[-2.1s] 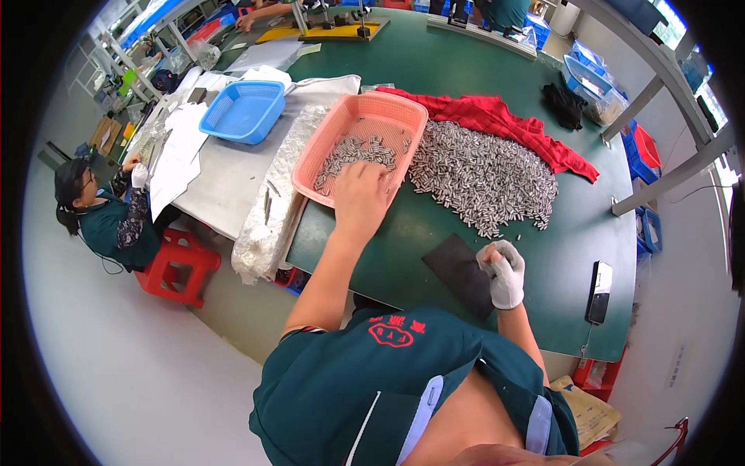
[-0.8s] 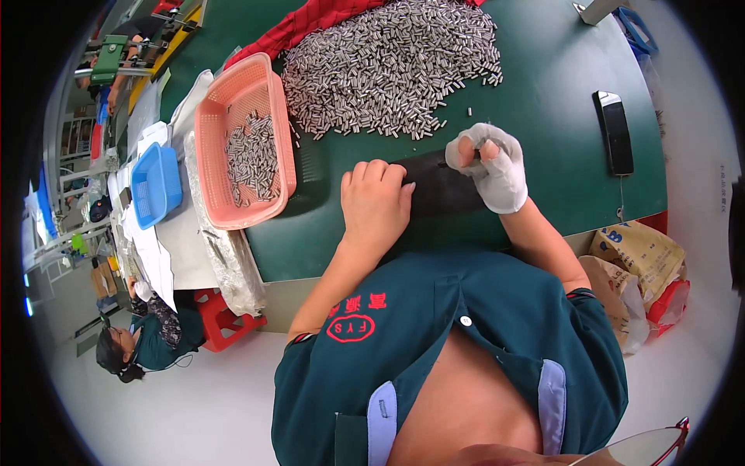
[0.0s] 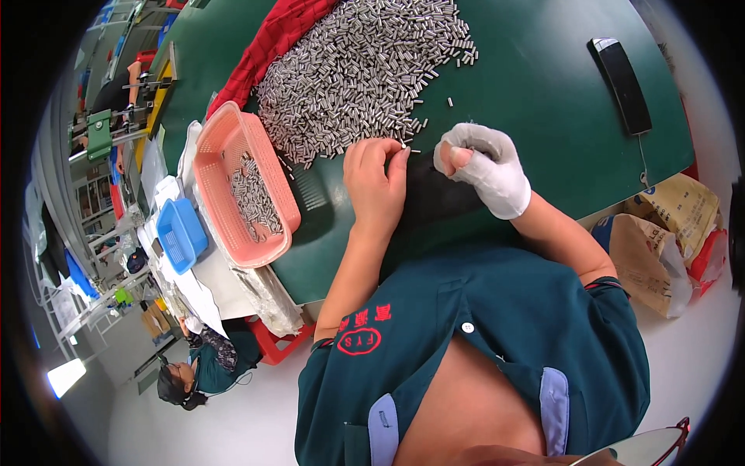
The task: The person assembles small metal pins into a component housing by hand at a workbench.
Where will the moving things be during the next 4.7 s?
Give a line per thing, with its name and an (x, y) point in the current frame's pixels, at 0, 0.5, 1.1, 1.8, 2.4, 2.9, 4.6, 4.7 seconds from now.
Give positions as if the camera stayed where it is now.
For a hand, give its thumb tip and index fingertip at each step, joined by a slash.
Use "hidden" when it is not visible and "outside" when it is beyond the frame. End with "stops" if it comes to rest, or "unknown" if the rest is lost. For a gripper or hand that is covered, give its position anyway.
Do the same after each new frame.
small cylindrical metal pin: (404, 146) (411, 159) (422, 171) stops
left hand: (403, 151)/(397, 151) (410, 162)/(403, 163) (420, 180)/(413, 175) stops
right hand: (448, 155)/(444, 162) (446, 148)/(452, 163) (494, 94)/(465, 136) (476, 91)/(455, 134) (466, 89)/(448, 135) (454, 90)/(439, 134) (446, 98)/(427, 142) (444, 101)/(425, 143)

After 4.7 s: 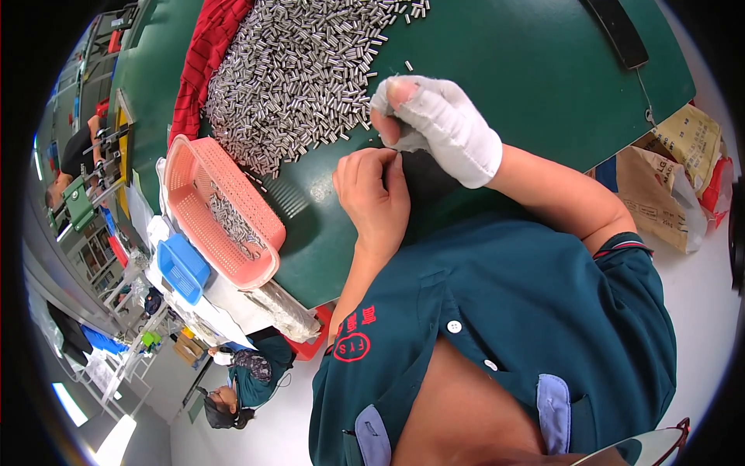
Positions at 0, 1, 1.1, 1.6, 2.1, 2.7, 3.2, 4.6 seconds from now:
small cylindrical metal pin: (398, 151) (398, 149) (397, 148) (363, 177) (372, 177) (371, 173) hidden hidden
left hand: (394, 158)/(390, 158) (396, 154)/(394, 148) (393, 153)/(390, 148) (359, 177)/(355, 176) (363, 175)/(359, 178) (366, 173)/(360, 178) (381, 160)/(376, 161) (382, 163)/(379, 164)
right hand: (390, 74)/(385, 128) (404, 51)/(399, 107) (404, 51)/(400, 106) (380, 173)/(376, 166) (378, 175)/(371, 170) (381, 171)/(373, 169) (420, 52)/(422, 113) (391, 74)/(411, 120)

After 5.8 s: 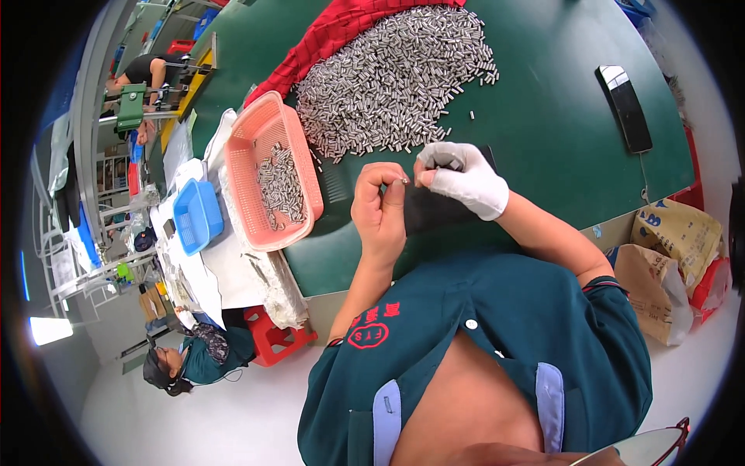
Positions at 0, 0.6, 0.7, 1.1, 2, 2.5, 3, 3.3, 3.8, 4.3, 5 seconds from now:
small cylindrical metal pin: (405, 181) (416, 182) (418, 181) (427, 162) hidden hidden hidden hidden hidden hidden hidden
left hand: (402, 179)/(399, 180) (410, 180)/(406, 181) (410, 179)/(407, 181) (428, 172)/(419, 165) (361, 167)/(350, 170) (395, 163)/(391, 158) (435, 157)/(431, 152) (421, 160)/(421, 158) (424, 172)/(420, 172) (427, 180)/(425, 179) (427, 182)/(426, 181)
right hand: (420, 176)/(417, 174) (421, 182)/(414, 178) (422, 181)/(415, 177) (429, 157)/(425, 159) (457, 141)/(448, 158) (462, 133)/(455, 149) (464, 123)/(461, 146) (460, 125)/(458, 147) (473, 118)/(454, 154) (473, 104)/(469, 144) (465, 106)/(463, 143)

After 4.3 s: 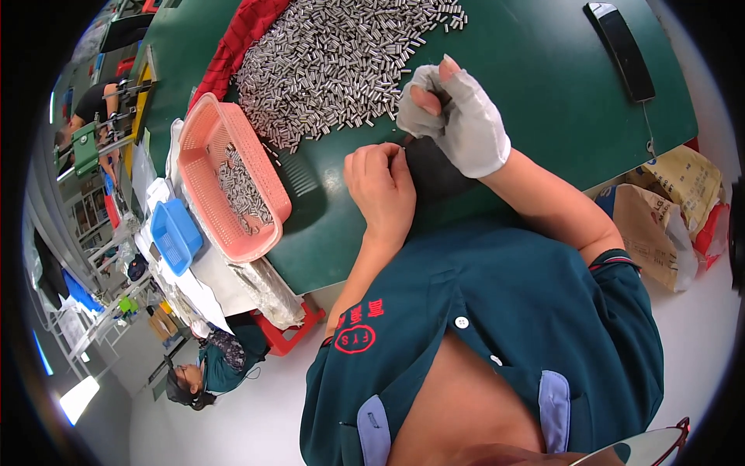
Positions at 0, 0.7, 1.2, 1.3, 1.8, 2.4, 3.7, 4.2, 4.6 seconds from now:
left hand: (399, 152)/(396, 152) (399, 155)/(398, 154) (398, 153)/(396, 152) (397, 151)/(395, 150) (363, 163)/(359, 162) (373, 166)/(368, 169) unknown
right hand: (439, 60)/(441, 110) (429, 63)/(433, 109) (414, 92)/(418, 133) (425, 76)/(426, 122) (387, 160)/(382, 156) (387, 169)/(382, 166) (425, 61)/(426, 109) (410, 71)/(422, 112) (417, 64)/(425, 109)

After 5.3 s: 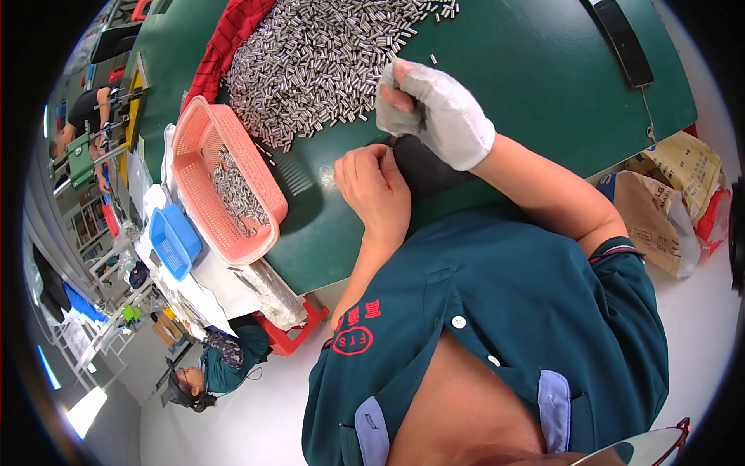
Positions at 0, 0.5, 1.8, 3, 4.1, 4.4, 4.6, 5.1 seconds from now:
left hand: (387, 152)/(385, 154) (385, 152)/(384, 153) (359, 163)/(357, 162) (253, 216)/(221, 208) (364, 124)/(359, 120) (363, 134)/(362, 132) (367, 136)/(366, 134) (383, 148)/(382, 130)
right hand: (393, 62)/(408, 105) (383, 88)/(401, 127) (379, 159)/(370, 158) (397, 127)/(397, 129) (403, 104)/(408, 114) (402, 103)/(405, 113) (400, 101)/(404, 111) (397, 96)/(402, 109)

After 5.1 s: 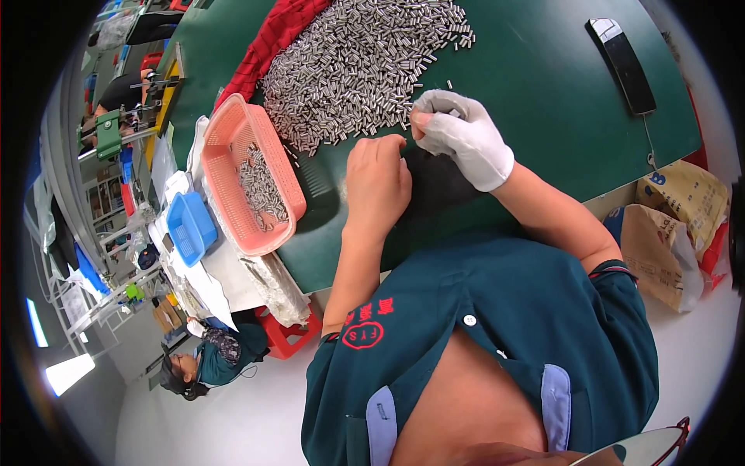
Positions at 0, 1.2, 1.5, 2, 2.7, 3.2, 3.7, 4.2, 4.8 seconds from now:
small cylindrical metal pin: hidden (415, 165) (416, 165) (416, 166) (389, 165) (384, 173) (389, 172) (409, 159) hidden
left hand: (400, 162)/(401, 145) (411, 170)/(408, 168) (411, 170)/(408, 168) (411, 171)/(408, 169) (388, 165)/(384, 165) (380, 173)/(375, 171) (385, 172)/(379, 172) (405, 162)/(400, 162) (405, 163)/(400, 164)
right hand: (414, 113)/(419, 125) (442, 77)/(441, 121) (435, 80)/(439, 121) (417, 98)/(428, 131) (416, 113)/(426, 134) (396, 173)/(391, 171) (398, 173)/(394, 171) (447, 73)/(436, 118) (437, 78)/(433, 117)

